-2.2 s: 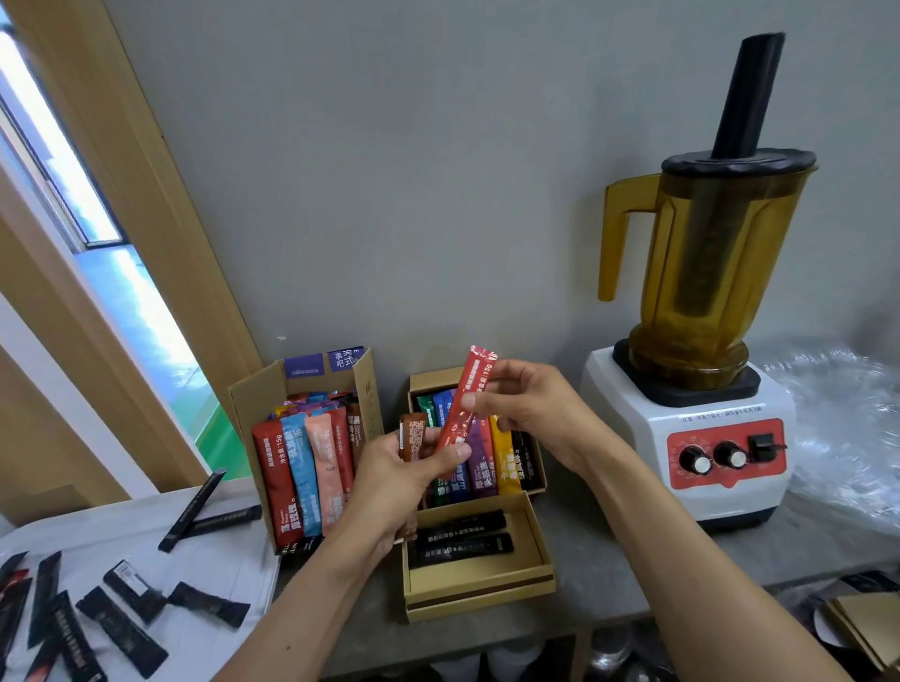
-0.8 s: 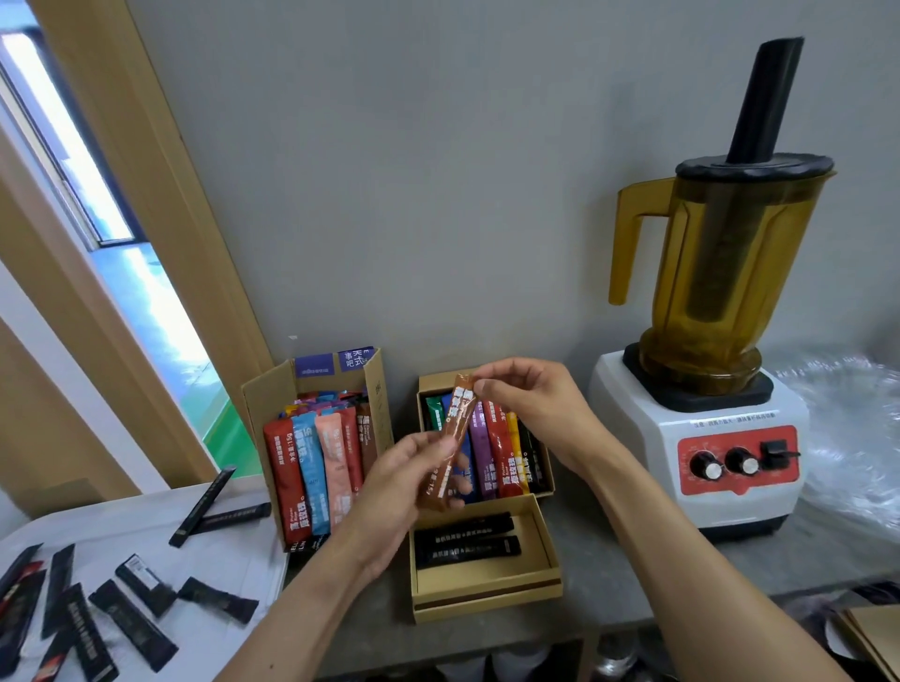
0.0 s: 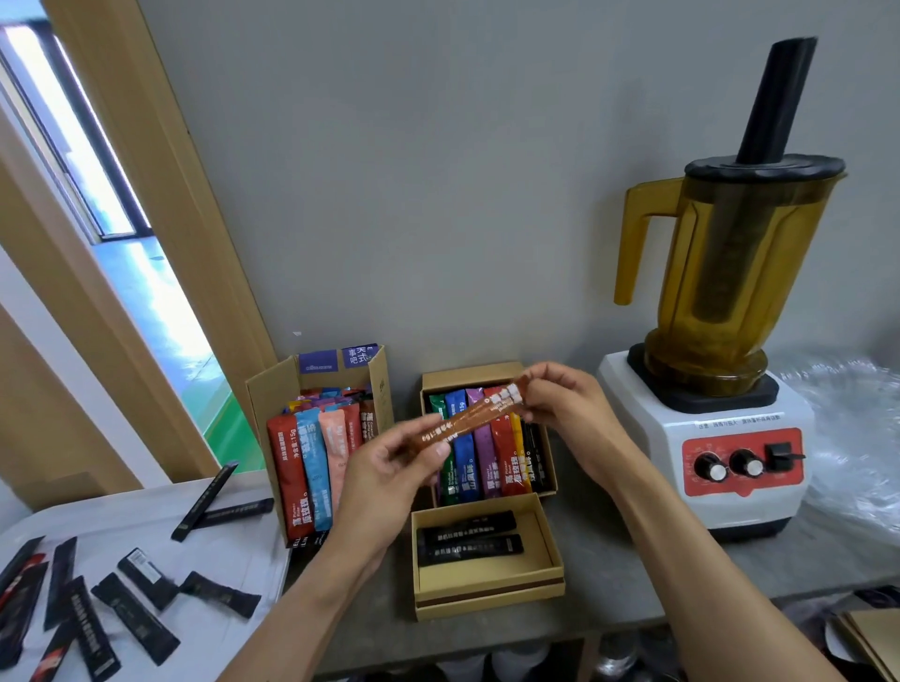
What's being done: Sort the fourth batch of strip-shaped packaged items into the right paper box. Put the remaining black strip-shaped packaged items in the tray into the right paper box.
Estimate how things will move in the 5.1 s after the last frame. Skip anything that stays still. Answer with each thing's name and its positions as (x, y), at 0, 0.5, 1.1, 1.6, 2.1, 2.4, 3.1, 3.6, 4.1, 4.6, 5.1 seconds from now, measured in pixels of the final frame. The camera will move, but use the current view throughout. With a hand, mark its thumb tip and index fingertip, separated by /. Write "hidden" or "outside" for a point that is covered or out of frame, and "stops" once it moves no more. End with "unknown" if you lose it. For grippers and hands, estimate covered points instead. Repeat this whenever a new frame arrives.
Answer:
brown stick packet: (471, 416) (469, 426) (456, 433) (448, 442) stops
red stick packet: hidden hidden hidden hidden outside outside outside outside outside outside (82, 492)
left hand: (443, 452)/(439, 416) (459, 397)/(457, 377) (441, 394)/(436, 366) (421, 449)/(426, 413) (243, 506)/(250, 502) (32, 584)/(42, 579) outside outside (15, 603)/outside outside/(4, 525) (64, 510)/(116, 499)
right hand: (521, 385)/(514, 390) (464, 439)/(466, 433) (462, 421)/(464, 419) (452, 456)/(442, 437) (353, 448)/(357, 432) (189, 564)/(196, 540) (166, 512)/(176, 499) (156, 516)/(172, 512) (149, 532)/(186, 504) (54, 498)/(72, 485) (160, 442)/(156, 435)

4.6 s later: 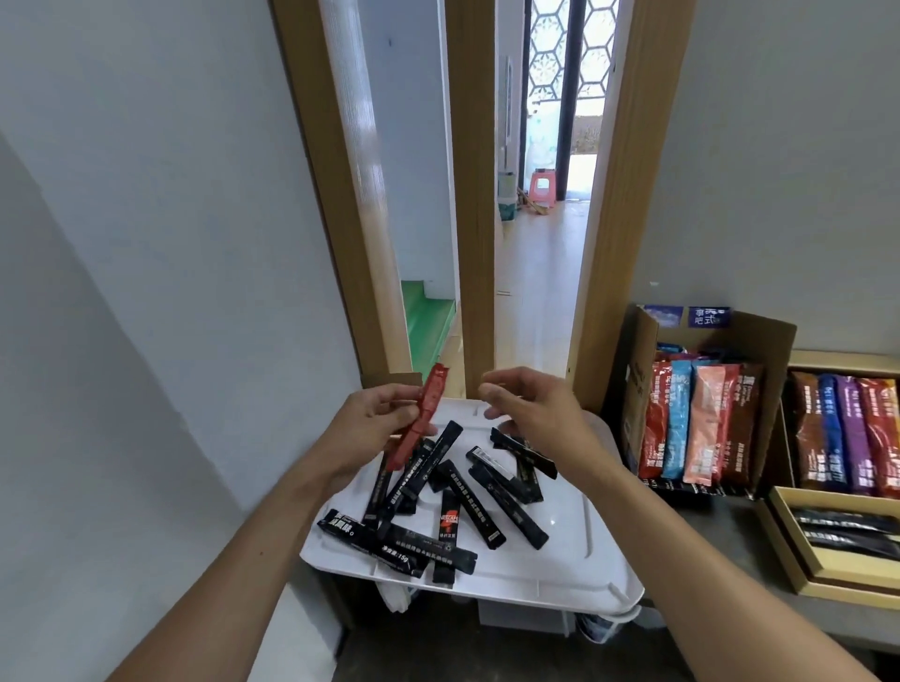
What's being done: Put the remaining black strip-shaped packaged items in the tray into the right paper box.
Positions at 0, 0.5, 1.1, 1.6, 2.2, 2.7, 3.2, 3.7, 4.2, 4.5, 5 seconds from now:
red stick packet: (418, 416) (582, 390) (868, 399) outside outside outside stops
wide black stick packet: (373, 544) hidden hidden hidden hidden hidden hidden hidden (386, 502) (390, 509) (392, 494)
bunch of black stick packets: (415, 478) (415, 478) (415, 478) (415, 478) (415, 478) (415, 478) (405, 525) (416, 505) (386, 473) (394, 473) (403, 469)
bunch of black stick packets: (503, 485) (503, 485) (503, 485) (503, 485) (503, 485) (503, 485) (493, 478) (500, 457) (490, 450) (455, 491) (527, 449)
left hand: (411, 413)/(428, 401) (549, 401)/(577, 402) (870, 470)/(856, 432) outside outside (512, 441)/(515, 436) (393, 556)/(413, 527) (407, 529)/(416, 505) (389, 466)/(370, 479) (408, 457)/(349, 445) (418, 471)/(385, 475)
right hand: (484, 389)/(484, 381) (646, 360)/(625, 353) outside outside outside (615, 442)/(616, 435) (481, 498)/(504, 456) (503, 469)/(508, 465) (485, 473)/(503, 465) (444, 532)/(471, 519) (528, 445)/(538, 446)

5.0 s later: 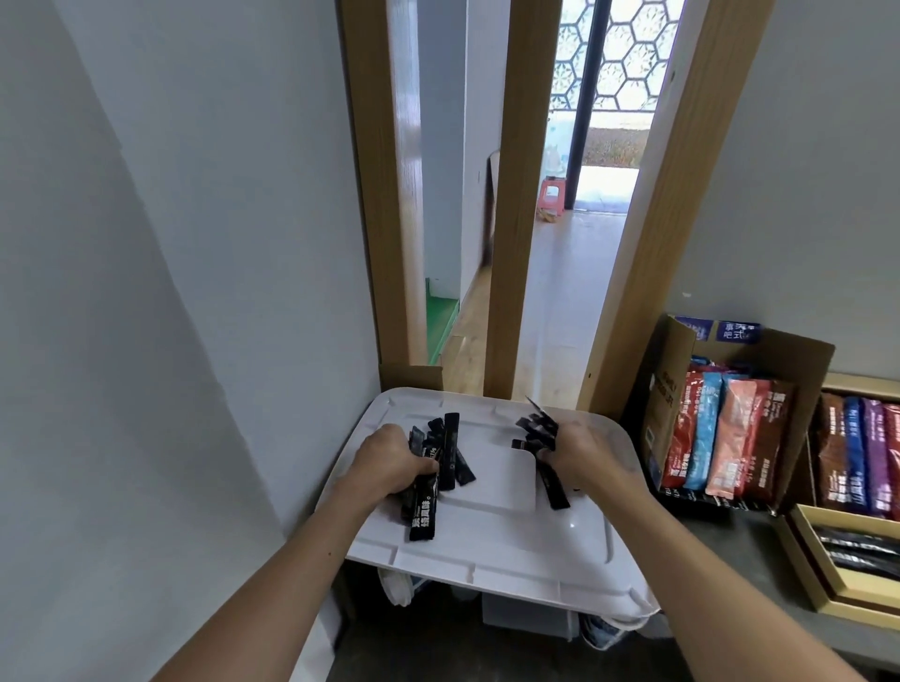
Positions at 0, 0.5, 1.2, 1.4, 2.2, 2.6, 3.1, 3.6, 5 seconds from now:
wide black stick packet: (425, 495) (425, 495) (425, 495) (425, 495) (448, 451) (488, 442) (613, 419) (890, 420) outside
bunch of black stick packets: (419, 461) (398, 446) (401, 417) (391, 442) (404, 439) (424, 451) (492, 417) (688, 414) outside
bunch of black stick packets: (544, 450) (538, 417) (535, 441) (520, 441) (510, 419) (552, 417) (675, 400) outside outside
left hand: (437, 464)/(405, 466) (413, 427)/(401, 431) (411, 404)/(408, 418) (433, 458)/(396, 453) (461, 462)/(436, 451) (437, 472)/(414, 470) (501, 403)/(522, 413) (736, 428)/(724, 431) outside
right hand: (548, 446)/(557, 448) (546, 422)/(557, 418) (524, 437)/(521, 437) (496, 425)/(500, 440) (461, 413)/(482, 417) (509, 412)/(524, 411) (619, 388)/(641, 394) (860, 412)/(869, 421) (881, 442)/(884, 433)

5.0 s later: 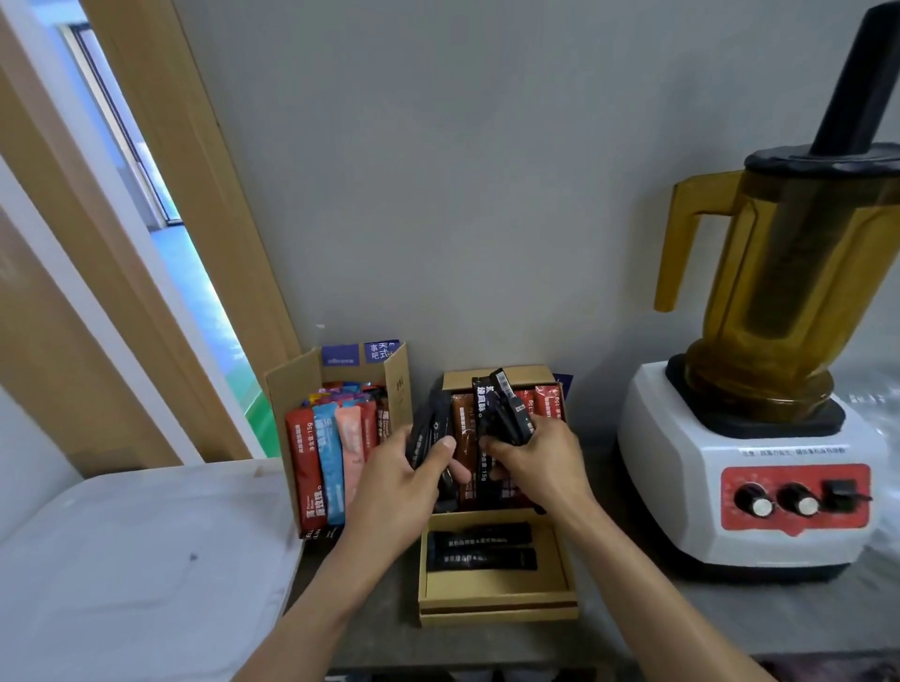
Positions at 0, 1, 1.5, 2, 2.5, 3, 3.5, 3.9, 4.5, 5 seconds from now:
wide black stick packet: (487, 429) (511, 404) (478, 453) (481, 460) stops
bunch of black stick packets: (430, 443) (436, 464) (420, 478) (458, 496) (409, 505) (421, 503) (410, 514) (405, 505) (424, 535) (391, 522)
bunch of black stick packets: (512, 418) (564, 381) (516, 408) (542, 437) (586, 436) (598, 481) (588, 483) (542, 496) (561, 494) (564, 501)
thin black stick packet: hidden hidden hidden hidden (498, 479) (498, 509) (492, 528) (482, 542) stops
thin black stick packet: hidden hidden hidden hidden hidden hidden hidden hidden (458, 567) (492, 576)
left hand: (447, 435)/(455, 444) (467, 456)/(459, 444) (437, 480)/(446, 466) (491, 496)/(486, 499) (454, 504)/(451, 498) (454, 520)/(448, 508) (453, 538)/(445, 512) (440, 498)/(434, 511) (484, 529)/(482, 540) (425, 475)/(436, 500)
right hand: (486, 437)/(497, 425) (520, 389)/(533, 387) (480, 430)/(499, 407) (495, 449)/(496, 437) (533, 445)/(541, 427) (549, 469)/(543, 476) (535, 513)/(552, 484) (512, 531)/(525, 487) (509, 512)/(517, 493) (529, 540)/(544, 518)

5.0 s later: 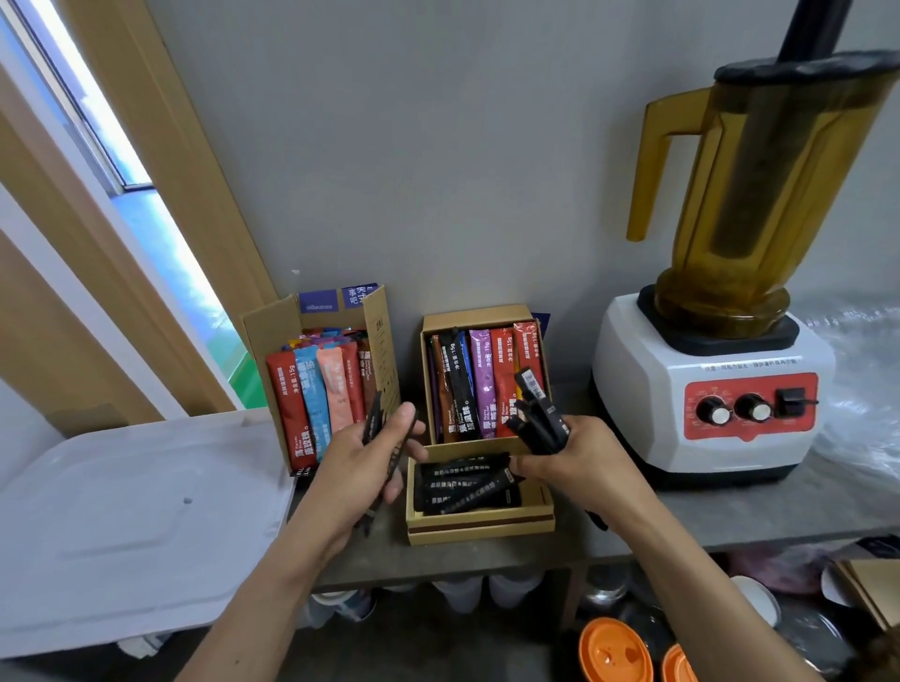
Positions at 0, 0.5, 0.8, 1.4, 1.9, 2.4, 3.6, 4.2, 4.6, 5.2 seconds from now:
bunch of black stick packets: (377, 450) (415, 451) (406, 437) (392, 431) (375, 441) (399, 446) (430, 449) (397, 447) (389, 445) (391, 441)
bunch of black stick packets: (541, 425) (519, 411) (553, 400) (523, 426) (522, 428) (482, 449) (515, 384) (570, 384) (579, 390) (568, 392)
thin black stick packet: hidden (431, 484) (454, 423) (438, 427) (475, 486) hidden hidden hidden hidden hidden
thin black stick packet: hidden hidden hidden hidden hidden hidden (440, 428) (475, 414) (487, 409) (480, 430)
left hand: (408, 405)/(420, 430) (459, 409)/(470, 459) (460, 427)/(460, 429) (457, 431)/(437, 432) (421, 440)/(409, 436) (433, 449)/(436, 459) (473, 475)/(422, 373) (445, 442)/(448, 429) (432, 432)/(438, 439) (434, 450)/(433, 449)
right hand: (509, 461)/(522, 442) (472, 434)/(479, 413) (499, 401)/(508, 394) (475, 464)/(481, 438) (512, 473)/(508, 443) (493, 470)/(499, 421) (460, 408)/(473, 386) (518, 387)/(529, 378) (536, 383)/(532, 381) (517, 400)/(525, 379)

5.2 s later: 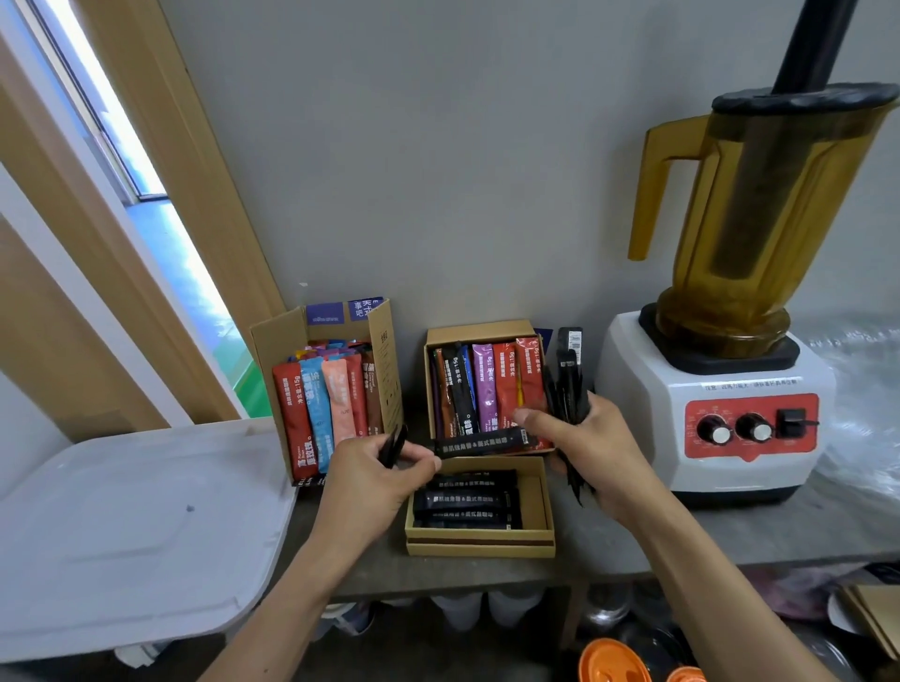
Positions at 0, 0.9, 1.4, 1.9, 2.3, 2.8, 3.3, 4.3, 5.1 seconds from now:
bunch of black stick packets: (392, 453) (424, 499) hidden hidden hidden hidden hidden hidden hidden
bunch of black stick packets: (568, 408) (515, 399) (555, 406) (564, 405) (559, 401) (535, 430) (531, 409) (534, 417) (529, 406)
thin black stick packet: (481, 443) (476, 482) (476, 482) hidden hidden hidden hidden hidden hidden
thin black stick packet: hidden hidden (467, 456) (482, 462) (472, 432) (467, 461) (482, 477) hidden hidden
thin black stick packet: hidden hidden (402, 495) (413, 493) (421, 433) (377, 416) (431, 440) (476, 473) hidden
left hand: (434, 462)/(434, 461) (452, 456)/(465, 449) (441, 460)/(440, 449) (451, 455)/(447, 453) (475, 459)/(463, 423) (416, 403)/(413, 399) (411, 407)/(429, 392) (458, 462)/(473, 454) (495, 459)/(495, 443)
right hand: (518, 414)/(526, 393) (465, 430)/(478, 414) (505, 426)/(513, 405) (510, 414)/(524, 399) (503, 410)/(514, 388) (515, 482)/(517, 446) (498, 454)/(512, 423) (501, 455)/(516, 427) (502, 388)/(496, 385)

